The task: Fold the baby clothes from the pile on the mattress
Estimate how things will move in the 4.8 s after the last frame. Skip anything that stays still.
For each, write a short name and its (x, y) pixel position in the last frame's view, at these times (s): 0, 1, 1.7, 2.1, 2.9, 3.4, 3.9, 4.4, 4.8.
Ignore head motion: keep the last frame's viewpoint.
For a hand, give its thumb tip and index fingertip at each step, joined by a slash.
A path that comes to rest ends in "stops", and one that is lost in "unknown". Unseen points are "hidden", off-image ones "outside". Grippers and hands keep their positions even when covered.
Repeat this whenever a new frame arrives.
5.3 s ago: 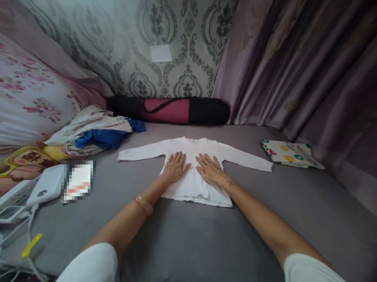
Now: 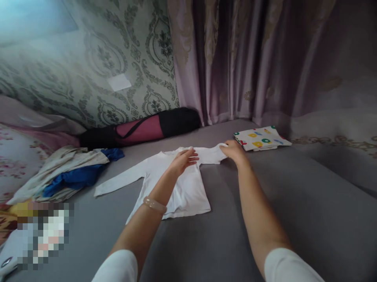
left hand: (192, 148)/(197, 151) (171, 145)/(168, 145) (162, 160)/(159, 158) (161, 162)/(162, 159) (123, 175)/(124, 173) (174, 162)/(177, 159) (169, 164)/(165, 158) (171, 166)/(172, 170) (171, 166)/(172, 168)
right hand: (221, 147)/(222, 148) (201, 156)/(199, 156) (195, 162)/(190, 155) (195, 163)/(193, 157) (195, 163)/(191, 157) (182, 160)/(177, 156) (182, 159)/(187, 153) (165, 157)/(164, 158) (164, 158)/(164, 159)

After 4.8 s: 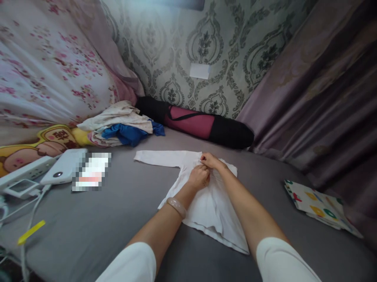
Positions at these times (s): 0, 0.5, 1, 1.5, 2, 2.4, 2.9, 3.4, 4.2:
left hand: (208, 174)/(207, 176) (207, 174)/(207, 173) (209, 169)/(207, 169) (205, 170)/(203, 164) (205, 170)/(203, 163) (194, 159)/(197, 154) (143, 152)/(137, 154) (143, 154)/(140, 153) (189, 134)/(187, 133)
right hand: (202, 161)/(201, 161) (204, 159)/(202, 159) (210, 169)/(207, 164) (224, 175)/(228, 169) (224, 175)/(228, 168) (201, 170)/(200, 162) (193, 171)/(198, 164) (192, 169)/(194, 162) (207, 159)/(200, 160)

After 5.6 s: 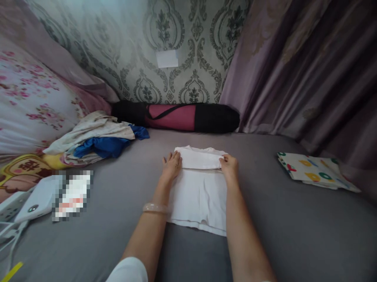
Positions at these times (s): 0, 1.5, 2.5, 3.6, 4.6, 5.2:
left hand: (180, 159)/(181, 154) (181, 162)/(183, 152) (214, 178)/(216, 169) (190, 161)/(188, 155) (192, 162)/(187, 155) (188, 168)/(184, 159)
right hand: (220, 159)/(218, 157) (190, 164)/(189, 158) (215, 158)/(215, 159) (196, 162)/(194, 154) (226, 179)/(222, 167) (235, 213)/(225, 202)

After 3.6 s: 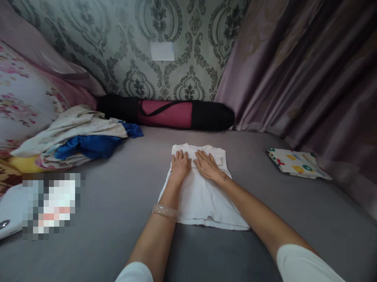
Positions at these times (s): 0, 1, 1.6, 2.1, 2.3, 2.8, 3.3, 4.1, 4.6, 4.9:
left hand: (190, 159)/(187, 153) (192, 160)/(186, 153) (189, 166)/(183, 158) (204, 230)/(205, 219) (197, 226)/(199, 224) (193, 223)/(192, 224) (166, 202)/(155, 206) (163, 209)/(166, 193) (155, 204)/(164, 199) (153, 210)/(163, 206)
right hand: (196, 160)/(193, 152) (226, 175)/(222, 164) (237, 206)/(227, 197) (228, 228)/(220, 225) (229, 227)/(222, 227) (230, 228)/(228, 231) (241, 211)/(247, 216) (251, 223)/(237, 208) (244, 216)/(240, 217) (250, 224)/(241, 223)

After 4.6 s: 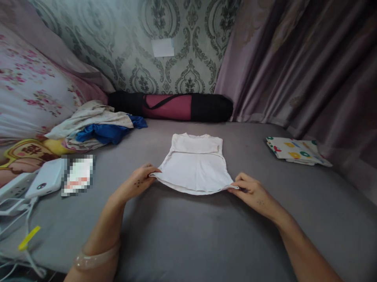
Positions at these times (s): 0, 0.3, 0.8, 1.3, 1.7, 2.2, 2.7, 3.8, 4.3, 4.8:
white long-sleeved baby shirt: (196, 164) (195, 166) (195, 165) (196, 156) stops
left hand: (154, 177)/(161, 175) (151, 180)/(159, 178) (154, 169)/(158, 172) (171, 141)/(171, 143) (171, 143)/(169, 146) (170, 141)/(171, 143) (172, 149)/(166, 155) (165, 159)/(167, 159) (161, 162)/(162, 160) (186, 146)/(190, 145)
right hand: (231, 189)/(228, 191) (235, 195)/(227, 195) (237, 178)/(232, 182) (224, 142)/(222, 147) (222, 148)/(221, 150) (226, 146)/(226, 147) unknown

